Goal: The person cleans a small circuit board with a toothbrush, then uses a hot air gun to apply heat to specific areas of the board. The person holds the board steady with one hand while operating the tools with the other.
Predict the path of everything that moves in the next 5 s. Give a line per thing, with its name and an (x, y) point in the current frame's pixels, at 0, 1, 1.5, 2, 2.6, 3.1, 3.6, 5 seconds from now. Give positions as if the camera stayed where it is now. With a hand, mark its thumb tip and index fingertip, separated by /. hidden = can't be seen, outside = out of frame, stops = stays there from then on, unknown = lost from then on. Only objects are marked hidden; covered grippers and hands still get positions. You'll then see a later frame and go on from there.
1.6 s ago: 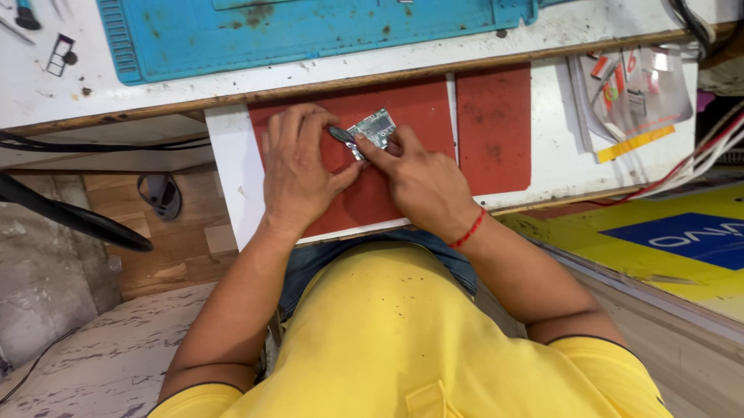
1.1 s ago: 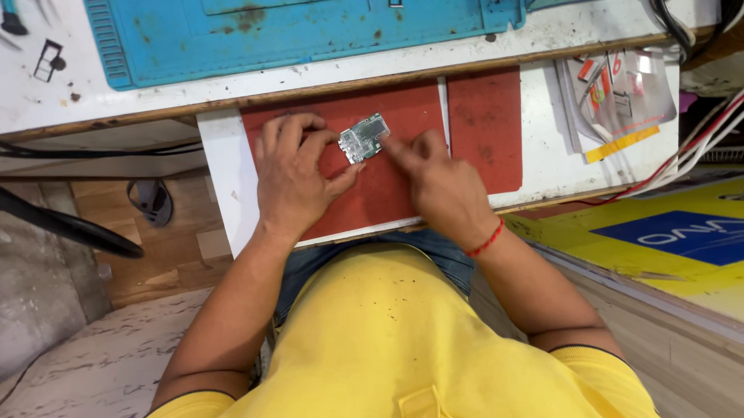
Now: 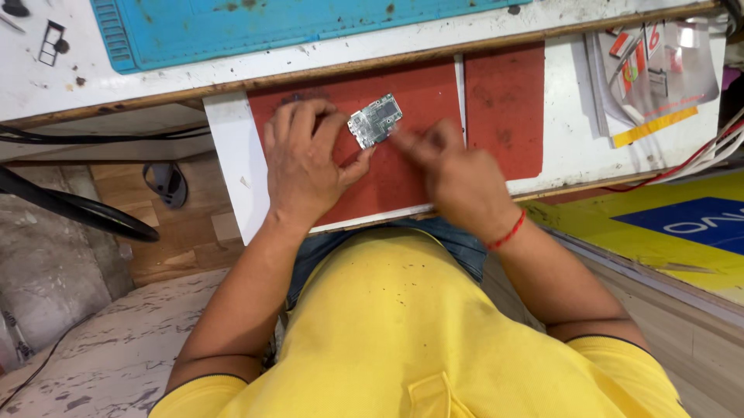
purple and teal toothbrush: (391, 132) (388, 104) (384, 117) (384, 119) (482, 91) (486, 137) stops
black hot air gun with hose: hidden hidden hidden hidden outside (19, 78) (336, 138) (296, 177)
left hand: (366, 154)/(347, 118) (369, 158)/(345, 123) (370, 157)/(345, 124) (372, 155)/(347, 123) (47, 93)/outside (80, 94)/(23, 70) (381, 248)/(346, 210) (339, 149)/(343, 123)
right hand: (431, 155)/(398, 123) (425, 160)/(392, 122) (426, 163)/(388, 129) (426, 161)/(389, 125) (502, 108)/(503, 84) (479, 133)/(526, 93) (367, 164)/(390, 115) (418, 126)/(400, 90)

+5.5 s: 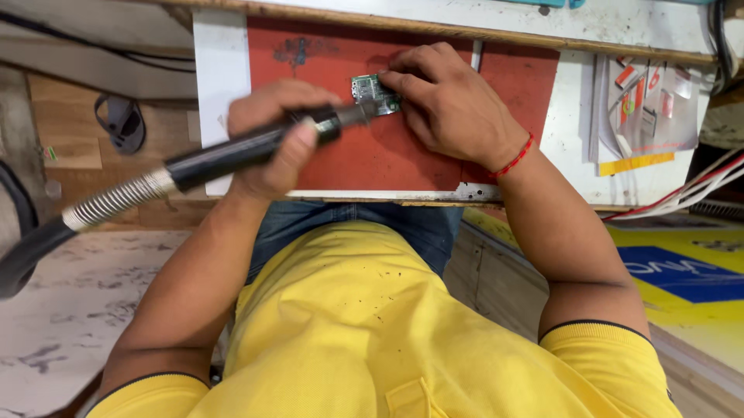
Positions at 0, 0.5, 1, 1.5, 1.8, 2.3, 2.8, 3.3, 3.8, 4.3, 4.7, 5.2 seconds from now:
black hot air gun with hose: (256, 146) (256, 129) (281, 140) (272, 141) (282, 139) (275, 149) (277, 148) (289, 159) (272, 141) (285, 162) (271, 148) (272, 143)
small green circuit board: (375, 94) (377, 93) (376, 94) (376, 105) (377, 108) (375, 106) (377, 107) (372, 102) (375, 100) (374, 114) (373, 113) (372, 104)
left hand: (317, 127)/(326, 103) (321, 112)/(324, 86) (334, 124)/(336, 97) (334, 127)/(336, 99) (338, 127)/(338, 97) (330, 127)/(335, 101) (340, 127)/(335, 97) (337, 137)/(333, 105) (329, 129)/(333, 105) (336, 148)/(339, 124) (324, 129)/(328, 106) (333, 133)/(337, 110)
right hand: (409, 106)/(383, 75) (404, 102)/(394, 64) (407, 105)/(400, 66) (407, 110)/(402, 74) (407, 112)/(402, 76) (405, 113)/(396, 78) (406, 111)/(396, 73) (402, 108)/(395, 71) (405, 109)/(396, 72) stops

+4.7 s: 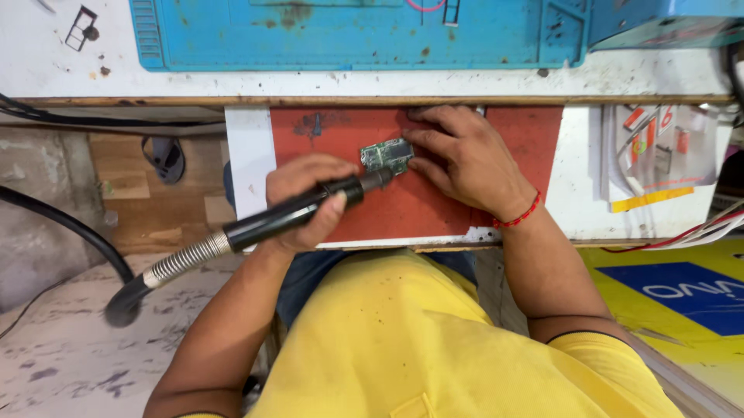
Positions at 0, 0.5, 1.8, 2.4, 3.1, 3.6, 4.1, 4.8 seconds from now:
black hot air gun with hose: (295, 211) (296, 206) (290, 193) (301, 199) (295, 197) (301, 202) (290, 206) (309, 220)
small green circuit board: (387, 157) (386, 150) (384, 138) (380, 139) (382, 144) stops
left hand: (341, 192)/(344, 165) (349, 193)/(352, 167) (339, 175)/(340, 151) (346, 182)/(345, 152) (344, 177)/(341, 149) (344, 183)/(343, 157) (338, 187)/(336, 159) (357, 202)/(352, 173)
right hand: (413, 161)/(406, 132) (413, 157)/(406, 127) (410, 145)/(406, 114) (407, 148)/(400, 117) stops

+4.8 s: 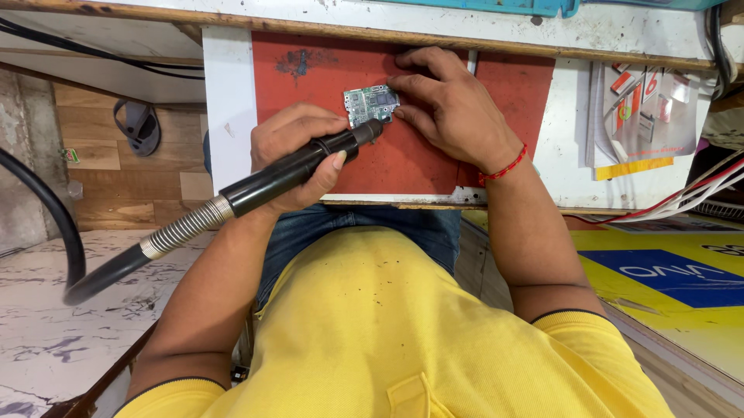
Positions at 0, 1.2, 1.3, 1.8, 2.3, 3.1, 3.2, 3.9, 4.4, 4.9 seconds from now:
black hot air gun with hose: (291, 170) (282, 162) (275, 161) (270, 160) (278, 158) (267, 148) (276, 155) stops
small green circuit board: (371, 104) (371, 104) (372, 106) (387, 100) stops
left hand: (342, 153)/(338, 124) (334, 144)/(330, 118) (331, 138)/(326, 111) (318, 137)/(320, 112) (324, 136)/(323, 108) (317, 124)/(315, 98) (327, 137)/(326, 108) stops
right hand: (400, 112)/(391, 79) (400, 112)/(394, 79) (399, 113)/(395, 78) (409, 121)/(405, 73) (405, 127)/(399, 80) stops

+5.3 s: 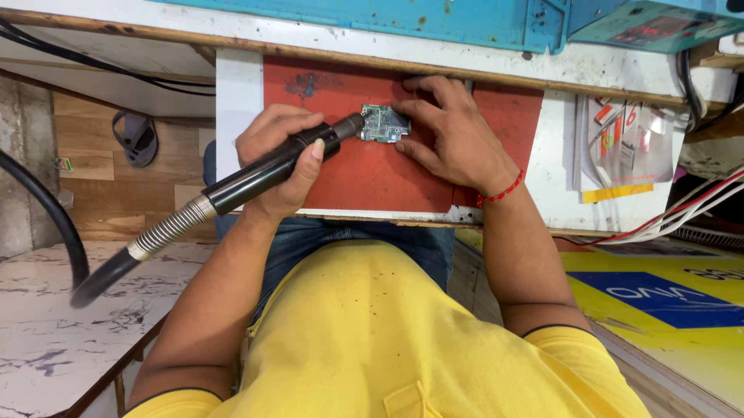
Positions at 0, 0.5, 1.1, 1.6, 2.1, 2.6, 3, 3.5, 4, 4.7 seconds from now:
black hot air gun with hose: (273, 170) (280, 169) (283, 169) (286, 170) (278, 171) (288, 173) (286, 172) (284, 172) stops
small green circuit board: (385, 123) (386, 122) (379, 120) (381, 122) (381, 122) (381, 122) (378, 122) (368, 133) stops
left hand: (325, 151)/(322, 124) (327, 147)/(324, 122) (332, 151)/(326, 124) (335, 153)/(331, 123) (328, 150)/(324, 120) (335, 155)/(332, 126) (336, 159)/(335, 132) (332, 152)/(331, 126) (328, 153)/(325, 126) (330, 151)/(326, 124)
right hand: (402, 146)/(398, 105) (402, 145)/(396, 105) (399, 145)/(396, 101) (489, 231)/(462, 214) outside (415, 134)/(413, 110) (400, 136)/(397, 101) (390, 142)/(389, 112) stops

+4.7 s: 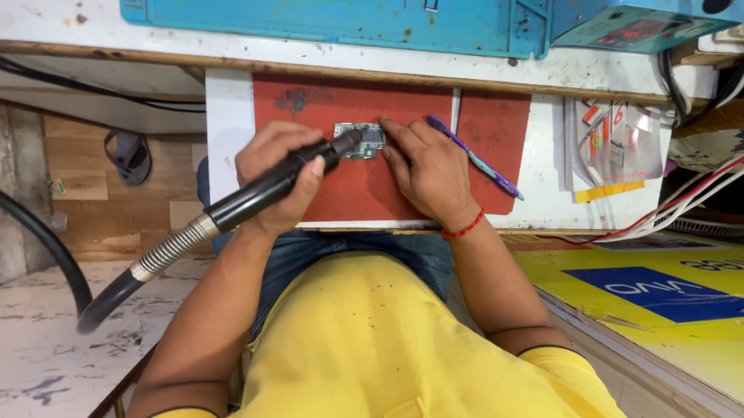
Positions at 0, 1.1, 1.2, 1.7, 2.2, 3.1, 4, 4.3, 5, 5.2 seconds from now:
black hot air gun with hose: (274, 185) (272, 188) (273, 188) (264, 188) (257, 180) (264, 184) (252, 192) (247, 199) (250, 195) (260, 197)
left hand: (322, 164)/(317, 137) (324, 169)/(322, 147) (322, 168)/(318, 143) (318, 167)/(316, 143) (309, 159)/(310, 140) (317, 162)/(312, 137) (304, 174)/(304, 149) (296, 178)/(296, 151) (304, 174)/(299, 148) (307, 177)/(300, 147)
right hand: (384, 148)/(381, 118) (383, 149)/(380, 121) (383, 149)/(381, 121) (383, 151)/(381, 122) (382, 151)/(381, 122) (382, 152)/(381, 123) (370, 162)/(374, 115) (374, 160)/(376, 117) (383, 153)/(381, 121) (382, 155)/(377, 126)

